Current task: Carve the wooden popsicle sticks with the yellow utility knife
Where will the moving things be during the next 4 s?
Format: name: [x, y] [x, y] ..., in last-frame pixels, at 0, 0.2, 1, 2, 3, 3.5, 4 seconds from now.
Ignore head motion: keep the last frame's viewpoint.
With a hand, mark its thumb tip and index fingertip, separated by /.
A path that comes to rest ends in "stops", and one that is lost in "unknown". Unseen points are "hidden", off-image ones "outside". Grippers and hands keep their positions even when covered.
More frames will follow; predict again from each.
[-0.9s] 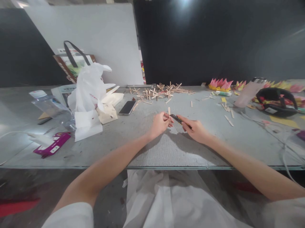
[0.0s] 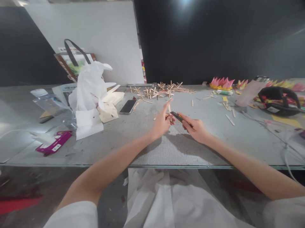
yellow and black utility knife: [181, 119] [181, 119] [181, 120] [190, 118] [184, 123] [183, 123] [178, 121]
wooden popsicle stick: [170, 111] [170, 113] [170, 114] [172, 125] [174, 128] stops
left hand: [172, 116]/[173, 104] [172, 117]/[176, 106] [172, 118]/[175, 110] [177, 131]/[175, 121] [178, 133]/[175, 124] stops
right hand: [183, 122]/[177, 115] [184, 122]/[177, 115] [183, 122]/[177, 116] [188, 119]/[189, 122] [183, 124]/[188, 127] [183, 125]/[186, 127] [178, 124]/[184, 123]

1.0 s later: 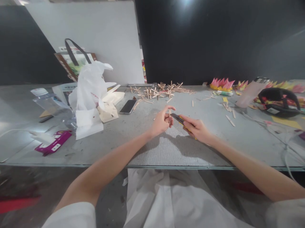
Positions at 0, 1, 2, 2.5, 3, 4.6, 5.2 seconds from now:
yellow and black utility knife: [181, 120] [191, 119] [184, 124] [183, 124] [178, 122] [177, 121] [183, 126]
wooden popsicle stick: [170, 115] [173, 125] stops
left hand: [172, 118]/[176, 111] [178, 131]/[176, 121] [178, 133]/[175, 124] stops
right hand: [184, 123]/[177, 117] [188, 120]/[189, 123] [183, 125]/[188, 128] [183, 126]/[186, 127] [179, 124]/[184, 123] [175, 126]/[183, 122] [181, 128]/[187, 130]

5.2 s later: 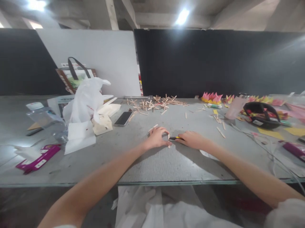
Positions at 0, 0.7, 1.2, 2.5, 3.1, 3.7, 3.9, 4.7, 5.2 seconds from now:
yellow and black utility knife: [178, 138] [178, 130] [178, 131] [175, 133] [175, 133] [175, 132] [175, 133] [178, 128] [181, 126]
wooden popsicle stick: [169, 139] [165, 128] [164, 124] [164, 125] [164, 125] [164, 126] [163, 126] [171, 135] [175, 134]
left hand: [173, 146]/[169, 135] [168, 132]/[166, 123] [168, 127]/[162, 117] [166, 130]/[166, 119] [166, 130]/[166, 119] [166, 130]/[166, 120] [165, 130]/[166, 120] [175, 137]/[169, 129] [140, 113]/[139, 112]
right hand: [176, 140]/[182, 142] [178, 133]/[176, 129] [177, 134]/[173, 129] [175, 135]/[171, 130] [175, 135]/[170, 132] [175, 135]/[169, 132] [175, 135]/[169, 132] [171, 135]/[174, 133] [175, 131]/[178, 133]

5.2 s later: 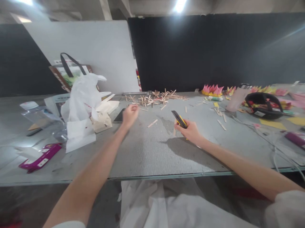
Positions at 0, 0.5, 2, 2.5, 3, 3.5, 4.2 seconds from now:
yellow and black utility knife: [180, 120] [180, 121] [181, 122] [181, 122] [180, 122] [178, 125] [177, 126]
smartphone: [121, 116] [124, 116] hidden [123, 115] [125, 114] [129, 115] [124, 114]
left hand: [139, 109]/[138, 109] [122, 115]/[111, 113] unknown

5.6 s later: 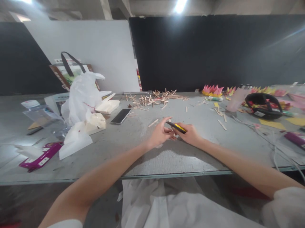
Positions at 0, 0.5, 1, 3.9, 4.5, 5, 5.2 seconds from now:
yellow and black utility knife: [178, 127] [177, 127] [177, 125] [182, 121] [176, 122] [177, 120] [174, 124]
wooden popsicle stick: [173, 133] [173, 133] [172, 131] [175, 124] [170, 125] [162, 119] [162, 119]
left hand: [178, 133]/[172, 118] [178, 135]/[172, 118] [176, 136]/[172, 121] [169, 109]/[169, 99] [174, 131]/[171, 115] [168, 124]/[162, 111] [167, 124]/[161, 112]
right hand: [175, 130]/[171, 126] [174, 130]/[173, 129] [173, 128]/[175, 130] [175, 122]/[178, 125] [168, 125]/[173, 127] [175, 122]/[171, 117] [172, 125]/[167, 119]

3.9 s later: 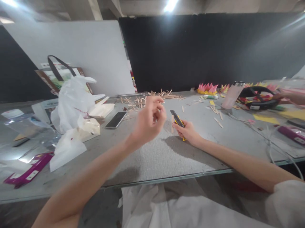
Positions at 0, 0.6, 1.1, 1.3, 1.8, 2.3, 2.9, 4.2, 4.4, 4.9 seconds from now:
yellow and black utility knife: [179, 122] [173, 123] [174, 121] [171, 125] stops
wooden popsicle stick: [172, 125] [167, 127] [159, 121] stops
left hand: [165, 112]/[164, 101] [171, 133]/[168, 116] [165, 126]/[158, 112] [165, 126]/[157, 114] [167, 124]/[159, 119] [163, 125]/[160, 121] [160, 123]/[161, 119] [164, 121]/[160, 123] stops
right hand: [172, 124]/[175, 126] [166, 127]/[171, 128] [172, 123]/[168, 118] [169, 126]/[164, 121] stops

